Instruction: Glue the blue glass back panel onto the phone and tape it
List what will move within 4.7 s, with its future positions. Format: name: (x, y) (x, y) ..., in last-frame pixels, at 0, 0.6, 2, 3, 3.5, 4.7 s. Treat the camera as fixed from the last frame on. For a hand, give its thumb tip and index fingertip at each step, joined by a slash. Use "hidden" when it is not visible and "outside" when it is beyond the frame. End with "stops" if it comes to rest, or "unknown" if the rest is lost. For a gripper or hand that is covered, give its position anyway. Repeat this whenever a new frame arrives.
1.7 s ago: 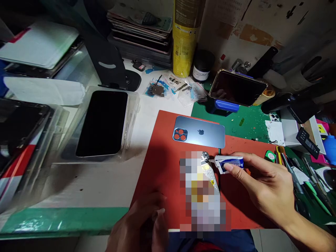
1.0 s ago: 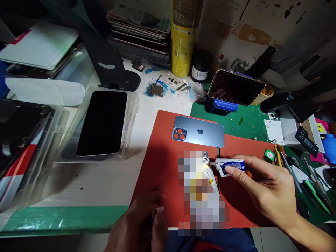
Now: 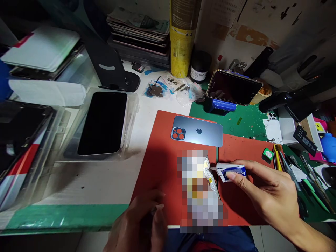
blue and white adhesive tube: (230, 172) (236, 176) (218, 165) (223, 164) (225, 163) (217, 161)
right hand: (230, 173)/(228, 168) (233, 176)/(233, 170) (218, 167)/(215, 163) (222, 166)/(220, 162) (224, 164)/(222, 160) (215, 163)/(213, 161)

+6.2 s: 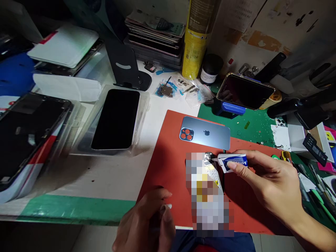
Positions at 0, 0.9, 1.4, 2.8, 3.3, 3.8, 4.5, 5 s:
blue and white adhesive tube: (232, 162) (229, 158) (228, 157) (242, 169) (251, 175) (241, 216) (225, 174) (234, 194)
left hand: (162, 206)/(164, 202) (162, 207)/(164, 202) (163, 206)/(165, 202) (162, 206)/(164, 201) (162, 207)/(163, 203) (158, 207)/(164, 206) stops
right hand: (230, 163)/(228, 160) (227, 160)/(226, 159) (226, 159)/(225, 158) (241, 170)/(239, 166) (252, 178)/(249, 167) (242, 218)/(235, 202) (224, 172)/(220, 166) (233, 195)/(227, 188)

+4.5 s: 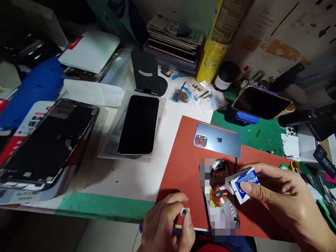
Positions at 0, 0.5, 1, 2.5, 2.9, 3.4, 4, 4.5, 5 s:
blue and white adhesive tube: (243, 184) (250, 203) (242, 176) (228, 192) (228, 191) (228, 196) (229, 203) (230, 207) (231, 214)
right hand: (242, 183)/(236, 176) (250, 204)/(242, 196) (240, 178)/(237, 173) (231, 196)/(229, 189) (232, 196)/(228, 189) (235, 200)/(228, 196) (236, 205)/(232, 203) (235, 213)/(231, 212) (237, 216)/(232, 214)

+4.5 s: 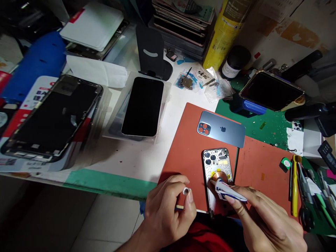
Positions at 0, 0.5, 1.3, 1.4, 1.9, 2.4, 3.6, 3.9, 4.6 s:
blue and white adhesive tube: (229, 192) (230, 198) (234, 206) (234, 208) (237, 214) (237, 223) (240, 236) (242, 236) (250, 235)
left hand: (183, 191)/(187, 191) (183, 191)/(188, 191) (184, 188)/(188, 191) (185, 188)/(189, 191) (186, 188)/(189, 191) (186, 187)/(188, 191) stops
right hand: (234, 197)/(231, 196) (236, 200)/(231, 197) (241, 212)/(240, 212) (241, 213)/(241, 214) (242, 219)/(240, 222) (249, 226)/(246, 231) (256, 236)/(248, 236) (257, 239)/(250, 241) (256, 234)/(255, 244)

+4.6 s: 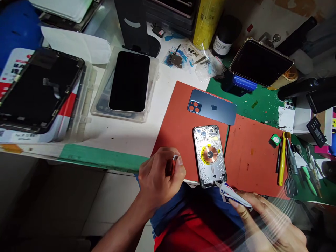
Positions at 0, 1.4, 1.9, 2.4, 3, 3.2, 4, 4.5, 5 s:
blue and white adhesive tube: (234, 197) (241, 198) (223, 199) (222, 202) (230, 206) (236, 201) (227, 179) (228, 182) (226, 188)
right hand: (239, 196)/(237, 202) (239, 200)/(241, 195) (228, 199)/(226, 200) (228, 203)/(225, 203) (235, 207)/(232, 207) (241, 203)/(240, 205) (233, 178)/(230, 178) (232, 184)/(230, 182) (235, 187)/(230, 192)

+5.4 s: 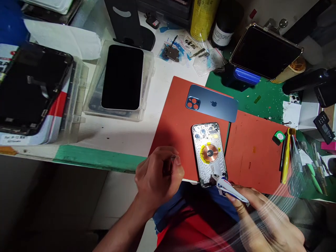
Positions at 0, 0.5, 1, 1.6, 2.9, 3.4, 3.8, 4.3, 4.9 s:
blue and white adhesive tube: (231, 190) (231, 194) (243, 182) (240, 174) (237, 187) (241, 190) (237, 194) (238, 195) (249, 191)
right hand: (240, 191)/(234, 196) (243, 194)/(238, 200) (245, 183)/(247, 182) (243, 174)/(244, 175) (243, 190)/(241, 189) (246, 191)/(242, 194) (245, 195)/(242, 199) (245, 194)/(242, 200) (247, 193)/(251, 188)

